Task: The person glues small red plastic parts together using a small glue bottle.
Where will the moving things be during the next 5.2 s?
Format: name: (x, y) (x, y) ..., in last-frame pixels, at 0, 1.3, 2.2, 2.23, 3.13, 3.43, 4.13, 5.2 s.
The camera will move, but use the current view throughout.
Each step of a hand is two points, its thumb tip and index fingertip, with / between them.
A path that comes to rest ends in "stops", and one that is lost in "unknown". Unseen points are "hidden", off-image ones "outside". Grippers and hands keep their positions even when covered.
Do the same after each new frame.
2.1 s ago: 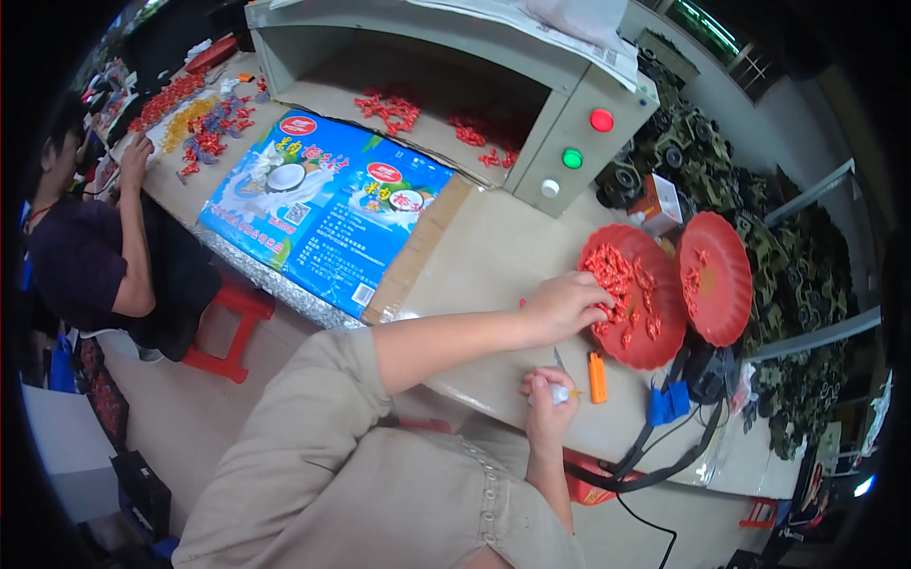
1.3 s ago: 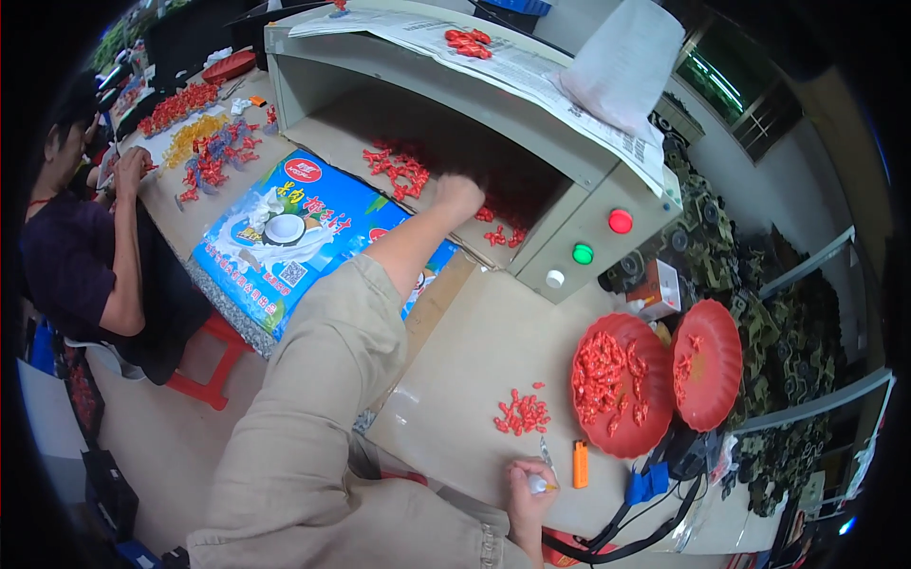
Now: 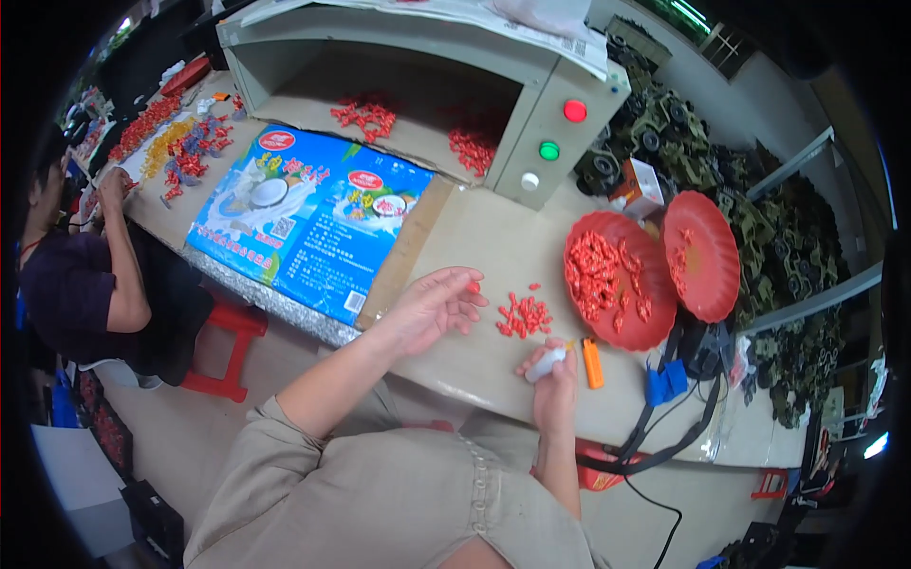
red plastic toy part: (473, 287) (493, 338) hidden hidden hidden (492, 340) (490, 339) (483, 344)
left hand: (464, 282)/(480, 282) (495, 351)/(499, 333) unknown
right hand: (552, 357)/(549, 344) (538, 378)/(554, 367) (536, 377)/(551, 366) (536, 377)/(551, 366) (534, 378)/(551, 365) (535, 378)/(553, 366) (533, 377)/(550, 368) (542, 377)/(554, 366)

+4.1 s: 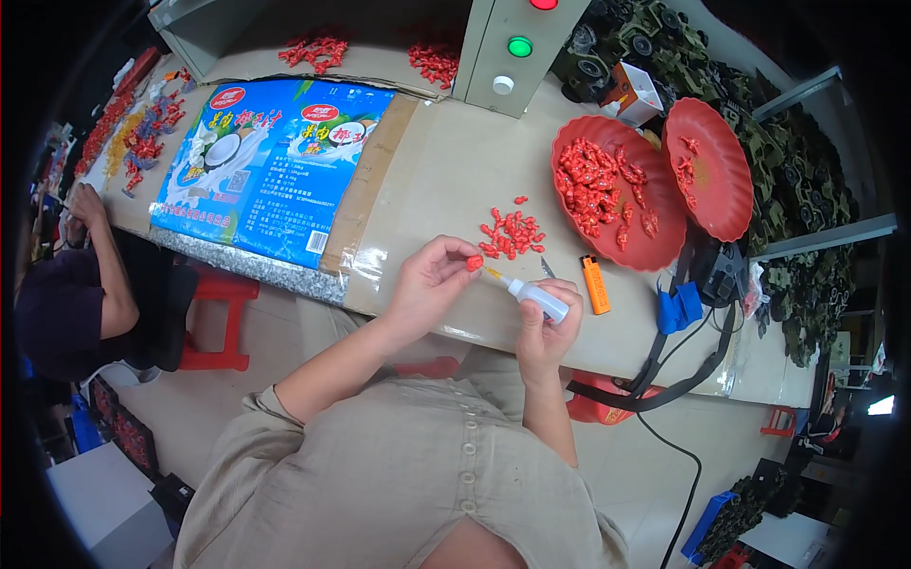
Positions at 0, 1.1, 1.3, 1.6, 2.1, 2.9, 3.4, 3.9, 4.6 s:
small white glue bottle with yellow nozzle: (537, 297) (540, 297) (536, 296) (534, 296) (534, 296) (540, 291) (563, 280) (578, 271) (560, 253)
left hand: (477, 272)/(476, 255) (453, 250)/(474, 266) (458, 254)/(475, 271) (457, 253)/(474, 270) (458, 255)/(476, 271) (470, 266)/(478, 260) (463, 259)/(474, 257) (446, 244)/(466, 251) (458, 260)/(474, 251)
right hand: (526, 303)/(546, 291) (536, 302)/(550, 289) (530, 302)/(546, 289) (529, 300)/(543, 287) (529, 303)/(544, 290) (547, 293)/(552, 287) (569, 288)/(569, 272) (562, 284)/(584, 259) (541, 257)/(552, 255)

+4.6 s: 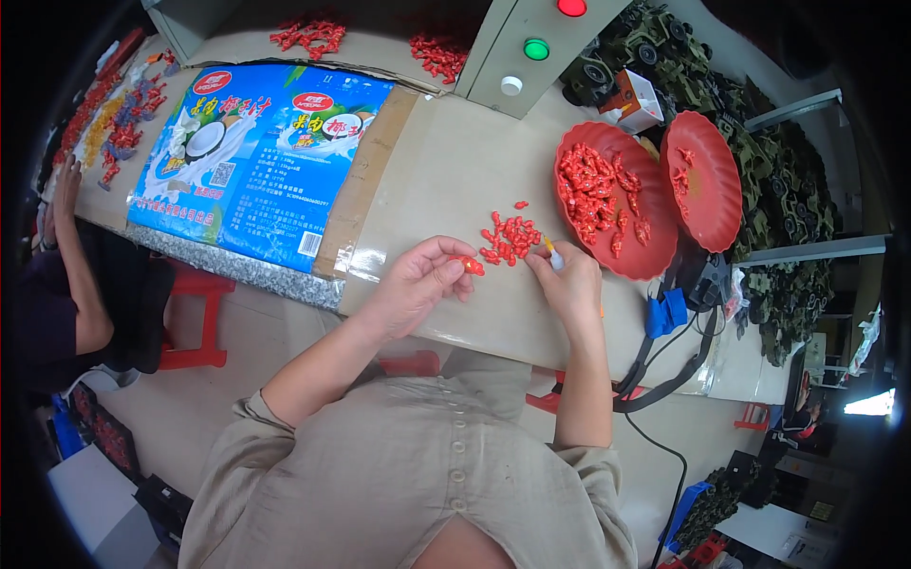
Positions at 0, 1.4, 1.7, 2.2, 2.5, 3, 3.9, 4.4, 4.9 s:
small white glue bottle with yellow nozzle: (555, 257) (530, 320) (534, 314) (529, 320) (527, 320) stops
red plastic toy part: (473, 266) (491, 297) (489, 296) stops
left hand: (459, 266)/(474, 256) (483, 293)/(493, 290) (480, 292)/(489, 290) (478, 289)/(492, 287) (480, 296)/(497, 286) (481, 304)/(496, 290) (478, 293)/(494, 289) (479, 293)/(495, 290) unknown
right hand: (537, 261)/(547, 259) (513, 305)/(509, 308) (510, 298)/(506, 301) (502, 305)/(501, 299) (499, 309)/(500, 297) (490, 315)/(493, 305) (493, 307)/(495, 300) (493, 308)/(495, 301) unknown

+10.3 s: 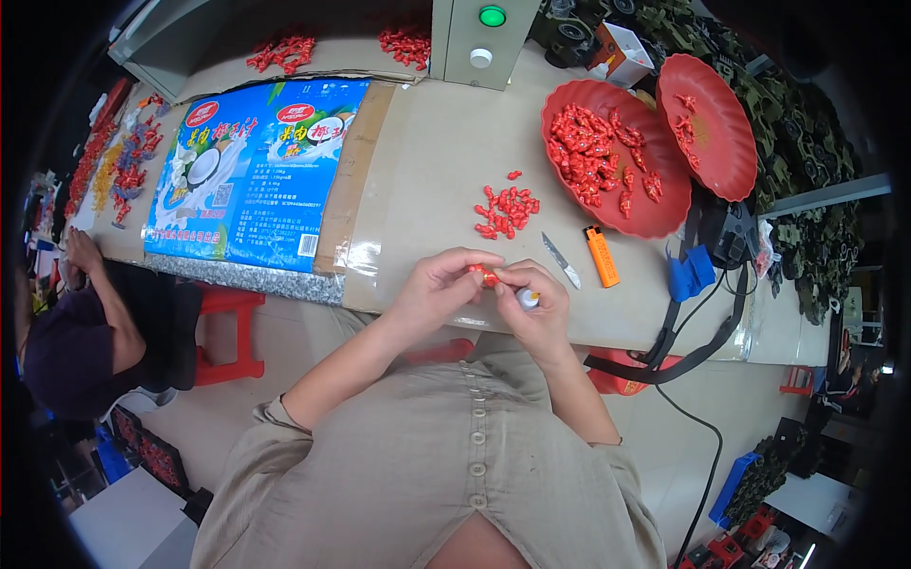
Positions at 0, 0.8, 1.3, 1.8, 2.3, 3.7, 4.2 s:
small white glue bottle with yellow nozzle: (528, 297) (534, 291) (536, 289) (545, 285) (549, 283) (556, 254) (567, 248)
red plastic toy part: (484, 275) (486, 274) (486, 273) (494, 260) (516, 163) (507, 153) (507, 153)
tiny red plastic piece: (490, 282) (500, 279) (496, 278) (499, 268) (521, 164) (515, 157) (515, 157)
red plastic toy part: hidden hidden hidden hidden hidden (462, 232) (485, 240)
left hand: (482, 279)/(499, 266) (485, 285)/(489, 271) (487, 280)/(491, 272) (481, 254)/(488, 256) (510, 152)/(497, 151) (458, 232)/(472, 218) (494, 254)/(488, 232)
right hand: (502, 293)/(500, 279) (503, 287)/(507, 276) (506, 282)/(507, 277) (523, 271)/(519, 263) (526, 281)/(532, 260) (561, 268)/(567, 245) (575, 251)/(578, 238)

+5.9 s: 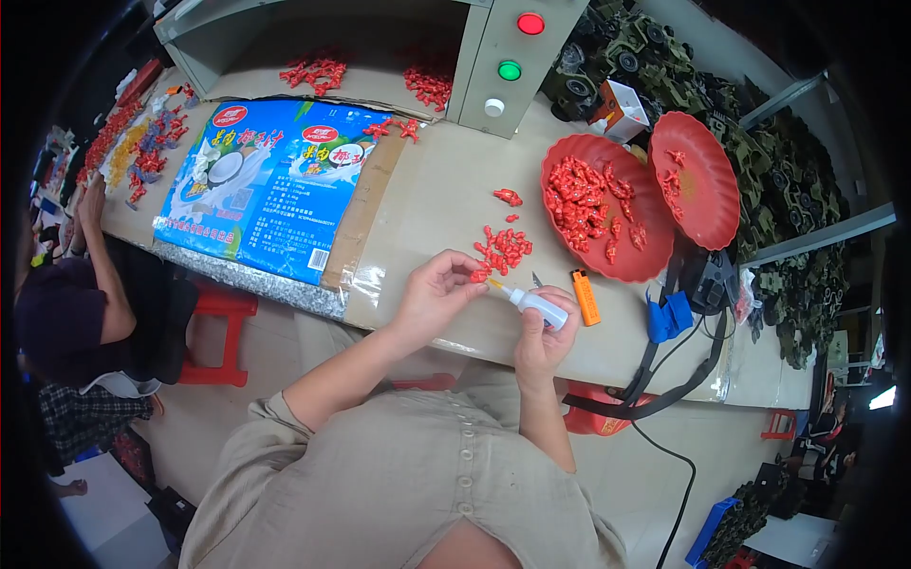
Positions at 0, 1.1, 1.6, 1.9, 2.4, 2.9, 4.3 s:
left hand: (485, 290)/(481, 271) (484, 290)/(478, 270) (484, 290)/(478, 270) (482, 288)/(476, 270) (480, 286)/(476, 268) (478, 284)/(476, 263) (467, 270)/(481, 287)
right hand: (531, 312)/(547, 300) (526, 311)/(546, 299) (526, 310)/(546, 299) (525, 311)/(547, 300) (522, 311)/(544, 299) (556, 304)/(560, 292) (531, 309)/(545, 298)

